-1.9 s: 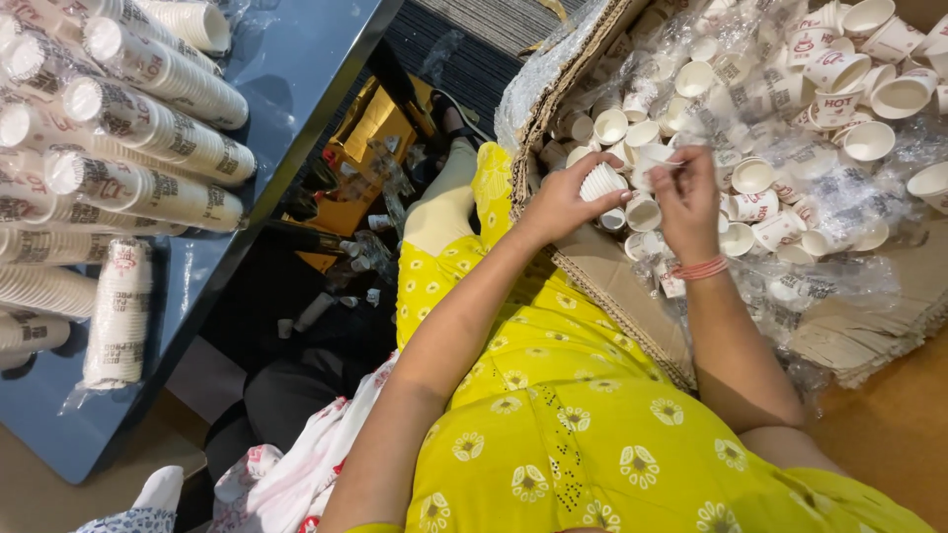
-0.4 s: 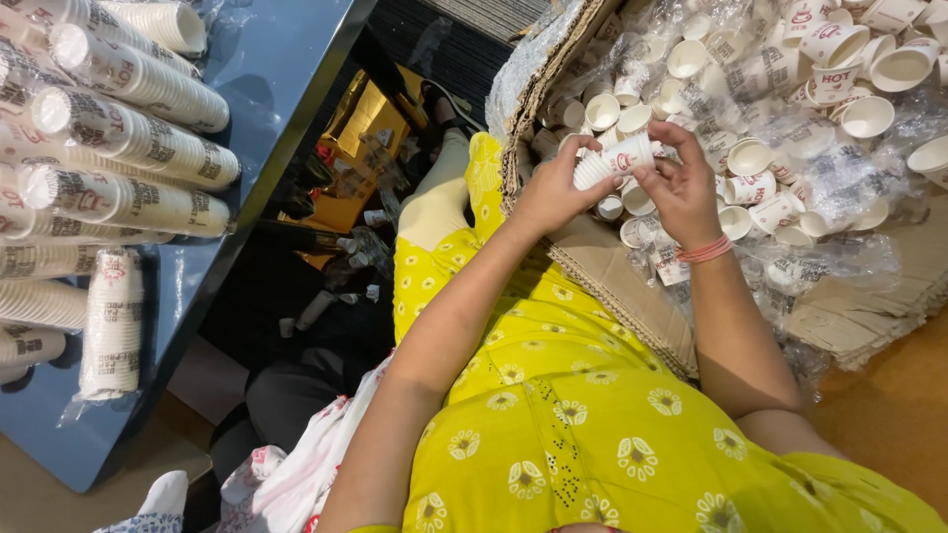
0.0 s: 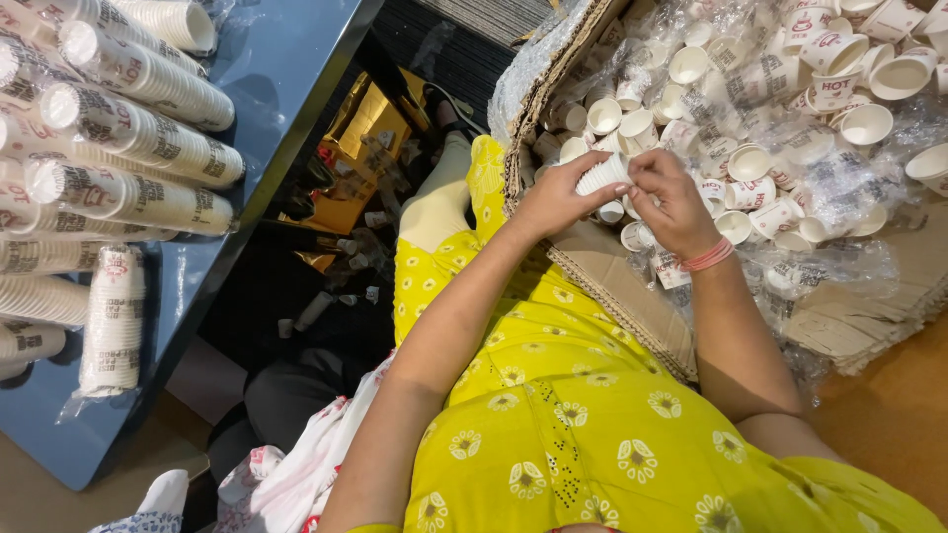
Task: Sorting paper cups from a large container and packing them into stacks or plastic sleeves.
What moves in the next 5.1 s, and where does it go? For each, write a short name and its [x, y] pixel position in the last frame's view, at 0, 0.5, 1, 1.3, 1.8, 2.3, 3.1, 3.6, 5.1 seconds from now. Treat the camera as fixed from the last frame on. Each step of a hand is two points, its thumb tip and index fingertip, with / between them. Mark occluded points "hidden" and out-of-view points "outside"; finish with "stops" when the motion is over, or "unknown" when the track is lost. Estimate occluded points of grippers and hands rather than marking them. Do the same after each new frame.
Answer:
tall stack of white paper cups: [603, 178] [605, 184] [606, 185] [607, 180] [603, 163] [607, 168] [624, 179] [621, 181] [632, 183]
white paper cup with red print: hidden hidden hidden hidden hidden [669, 158] [657, 169] stops
left hand: [624, 191]/[611, 159] [625, 198]/[616, 163] [630, 200]/[624, 160] [630, 198]/[623, 161] [624, 170]/[606, 131] [628, 179]/[611, 141] [640, 199]/[643, 145] stops
right hand: [634, 187]/[628, 180] [641, 190]/[627, 185] [638, 197]/[627, 185] [637, 195]/[626, 183] [621, 224]/[605, 212] [682, 165]/[687, 142] [672, 185]/[667, 156] [659, 187]/[667, 158] [672, 185]/[682, 154]

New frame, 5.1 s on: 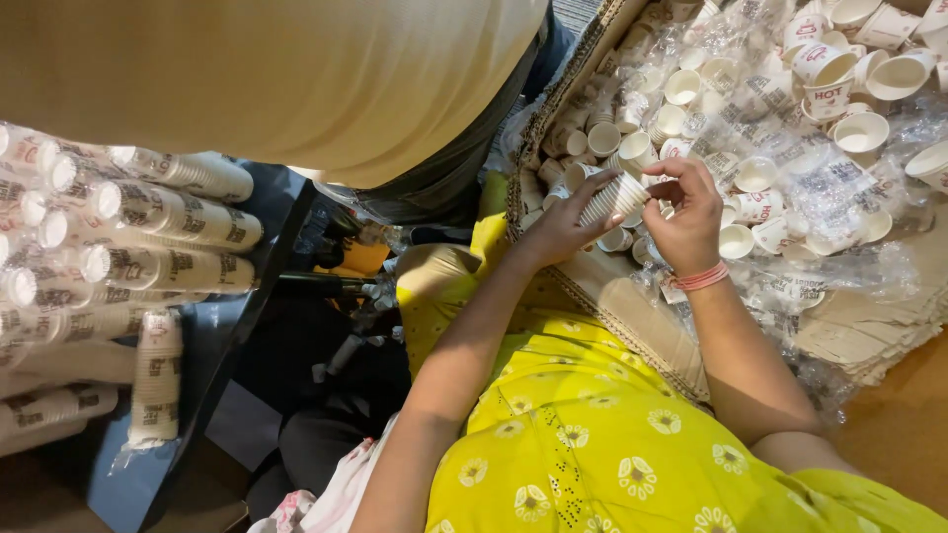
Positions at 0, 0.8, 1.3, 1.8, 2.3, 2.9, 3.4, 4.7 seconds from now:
tall stack of white paper cups: [612, 201] [606, 202] [605, 202] [601, 198] [596, 187] [608, 188] [613, 187] [614, 195]
white paper cup with red print: [633, 190] [632, 184] [648, 173] hidden hidden hidden hidden hidden
white paper cup with red print: hidden hidden hidden hidden hidden [658, 156] [642, 167] hidden
left hand: [619, 220]/[616, 170] [615, 218]/[612, 171] [614, 218]/[614, 170] [613, 214]/[604, 164] [610, 198]/[587, 152] [618, 210]/[615, 154] [618, 213]/[618, 150] [618, 226]/[624, 158]
right hand: [651, 199]/[652, 169] [656, 192]/[656, 171] [660, 187]/[672, 172] [658, 191]/[647, 178] [639, 210]/[628, 193] [671, 177]/[718, 139] [657, 179]/[676, 136] [654, 183]/[668, 159]

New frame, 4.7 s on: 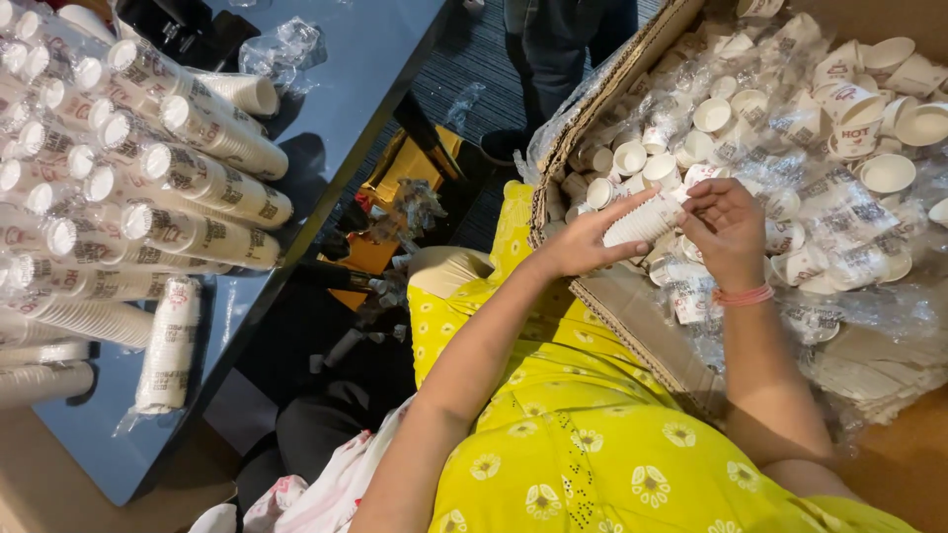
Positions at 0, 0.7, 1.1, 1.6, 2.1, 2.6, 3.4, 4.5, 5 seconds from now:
tall stack of white paper cups: [641, 222] [640, 216] [638, 220] [635, 217] [632, 211] [604, 168] [613, 178] stops
left hand: [645, 251]/[657, 188] [646, 246]/[653, 181] [644, 247]/[649, 181] [639, 248]/[646, 182] [637, 237]/[638, 176] [621, 214]/[619, 158] [625, 207]/[608, 148] stops
right hand: [680, 215]/[696, 193] [686, 210]/[684, 192] [670, 224]/[650, 204] [672, 216]/[651, 188] [662, 199]/[648, 170] [717, 245]/[708, 214] [676, 196]/[684, 163] [667, 170]/[670, 160] [668, 167]/[664, 158]

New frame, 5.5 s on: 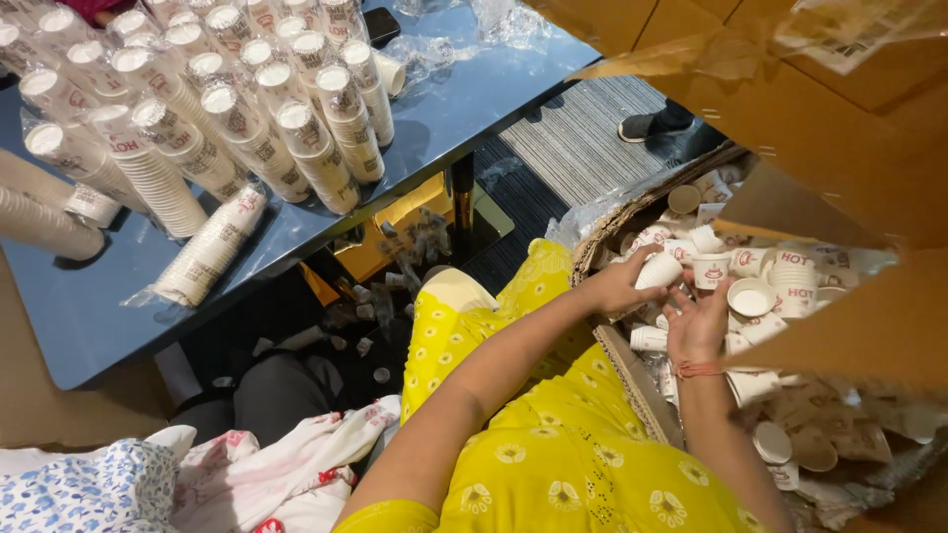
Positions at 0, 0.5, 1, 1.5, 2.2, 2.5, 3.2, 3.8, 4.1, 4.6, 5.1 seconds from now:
tall stack of white paper cups: [658, 271] [646, 259] [645, 251] [633, 273] [641, 255] [630, 259] [630, 246] [627, 250] [628, 248] [627, 244] [617, 249]
left hand: [664, 294]/[661, 245] [655, 277]/[645, 235] [655, 269]/[642, 225] [656, 283]/[642, 242] [649, 275]/[632, 233] [644, 270]/[627, 227] [642, 262]/[618, 224] [639, 270]/[618, 226] [640, 265]/[616, 227] [637, 264]/[631, 233] [609, 240]/[591, 230]
right hand: [729, 280]/[697, 272] [753, 275]/[698, 277] [723, 261]/[672, 242] [644, 229]/[774, 179] [681, 232]/[746, 222] [646, 238]/[713, 186] [675, 240]/[748, 208] [618, 272]/[630, 206] [615, 287]/[638, 223] [607, 294]/[610, 218] [616, 312]/[611, 245]

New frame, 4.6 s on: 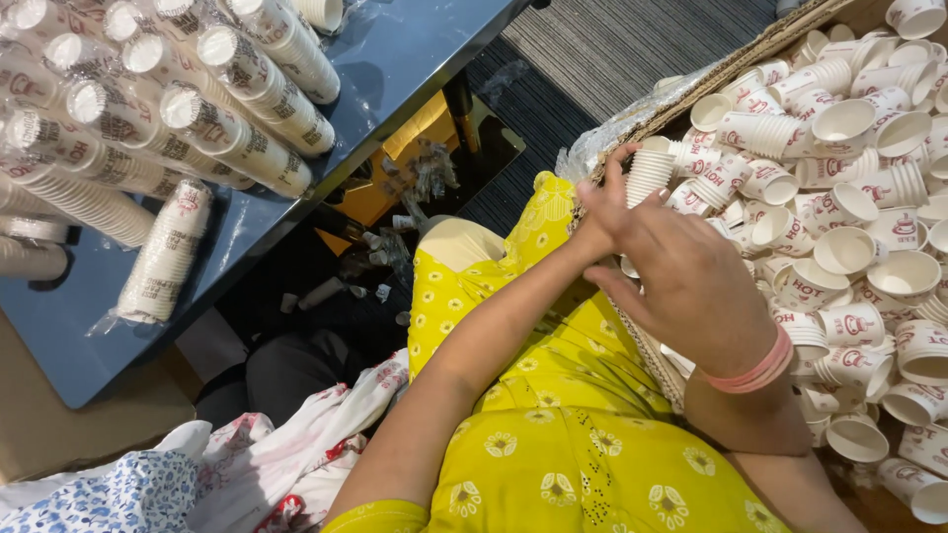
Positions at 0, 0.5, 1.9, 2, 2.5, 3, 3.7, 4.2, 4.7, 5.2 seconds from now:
tall stack of white paper cups: [649, 175] [631, 188] [430, 23] [410, 20] [411, 12] [420, 21] [437, 17] stops
left hand: [665, 196]/[654, 160] [627, 171]/[607, 155] [474, 65]/[427, 32] [453, 55]/[401, 24] [447, 56]/[388, 20] [459, 68]/[364, 19] [481, 69]/[390, 2] [481, 72]/outside [479, 74]/[387, 4] [473, 79]/[381, 10]
right hand: [601, 276]/[594, 183] [630, 272]/[620, 191] [568, 262]/[582, 214] [568, 266]/[576, 219] [562, 263]/[564, 224] [565, 267]/[569, 228] [568, 265]/[572, 232] [566, 267]/[569, 234] [561, 267]/[565, 234] [607, 243]/[597, 221]

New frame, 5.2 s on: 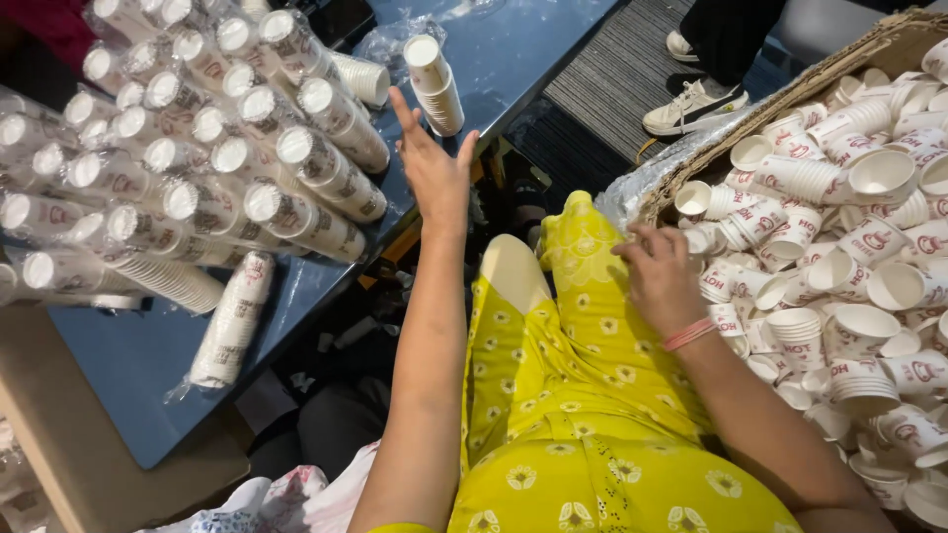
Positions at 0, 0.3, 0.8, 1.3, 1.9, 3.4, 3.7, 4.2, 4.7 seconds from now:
short stack of white paper cups: hidden hidden hidden hidden hidden [750, 268] [750, 271] [765, 282] [780, 278]
left hand: [477, 134]/[387, 91] [476, 134]/[390, 89] [480, 136]/[397, 89] [639, 237]/[574, 190] [742, 245]/[758, 208] [754, 297]/[774, 248] [757, 299]/[773, 259] [761, 309]/[787, 262] [762, 311]/[782, 262]
right hand: [628, 267]/[615, 247] [655, 225]/[642, 206] [636, 243]/[647, 195] [674, 311]/[653, 255] [776, 277]/[787, 240] [760, 294]/[767, 258] [759, 303]/[804, 260] [773, 309]/[819, 276] [788, 304]/[844, 277]

